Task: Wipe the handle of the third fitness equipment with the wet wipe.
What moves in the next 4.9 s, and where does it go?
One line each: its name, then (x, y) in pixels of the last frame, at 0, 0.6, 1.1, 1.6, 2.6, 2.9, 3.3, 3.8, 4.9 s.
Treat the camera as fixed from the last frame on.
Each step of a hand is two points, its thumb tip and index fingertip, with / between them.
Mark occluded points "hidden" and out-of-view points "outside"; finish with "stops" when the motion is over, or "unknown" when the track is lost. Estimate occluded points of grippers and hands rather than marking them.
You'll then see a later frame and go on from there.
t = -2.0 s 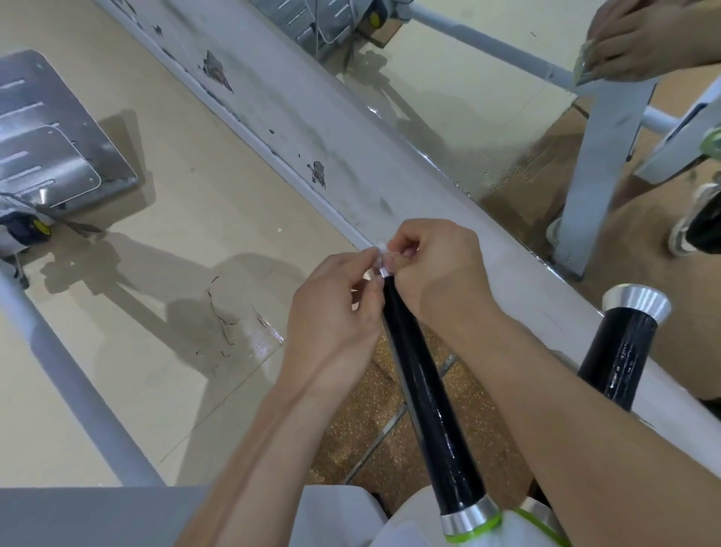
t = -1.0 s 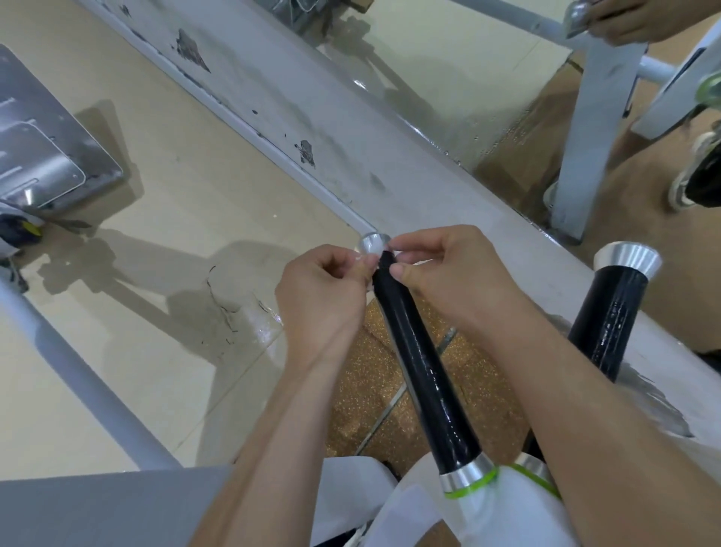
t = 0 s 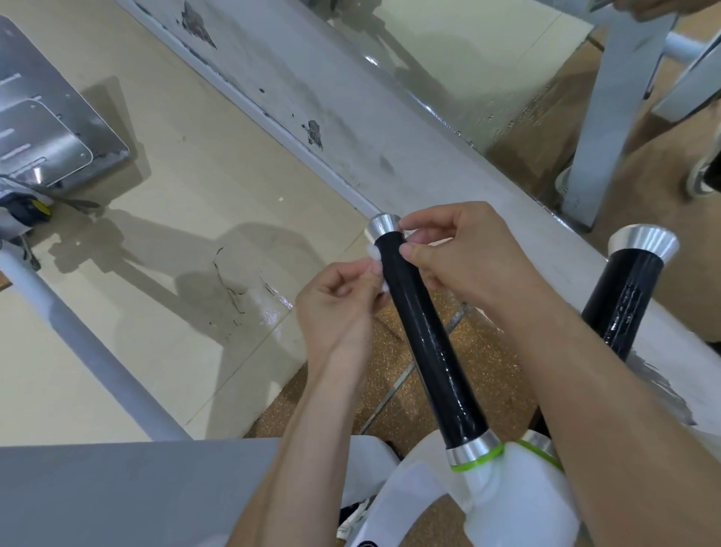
white wet wipe: (375, 257) (385, 265) (388, 313) (405, 342) (480, 472) (504, 424) (482, 396) (470, 364) (440, 304)
left hand: (377, 263)/(380, 263) (378, 266)/(383, 270) (396, 326)/(397, 319) (401, 346)/(407, 341) (458, 459)/(491, 467) (493, 414)/(516, 411) (481, 412)/(492, 396) (454, 390)/(481, 382) (435, 360)/(426, 310)
right hand: (400, 247)/(397, 221) (419, 298)/(404, 251) (429, 315)/(418, 272) (456, 314)/(428, 304) (523, 394)/(479, 369) (489, 414)/(471, 375) (479, 394)/(475, 386) (465, 353)/(470, 352) (456, 308)/(437, 302)

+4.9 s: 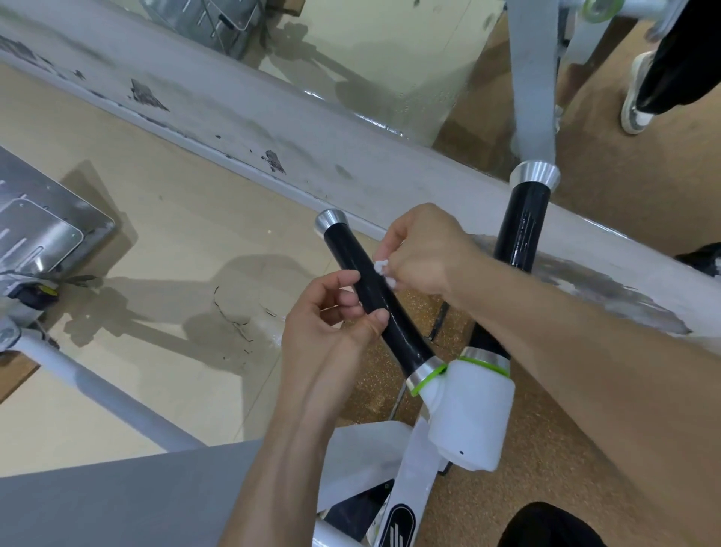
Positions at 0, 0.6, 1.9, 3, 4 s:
white wet wipe: (383, 270) (373, 254) (319, 240) (318, 243) (559, 469)
left hand: (383, 313)/(365, 275) (379, 287)/(355, 250) (325, 237)/(327, 200) (322, 250)/(322, 244) (542, 405)/(573, 437)
right hand: (397, 270)/(379, 268) (379, 261)/(375, 253) (328, 235)/(312, 240) (381, 243)/(358, 250) (579, 496)/(547, 404)

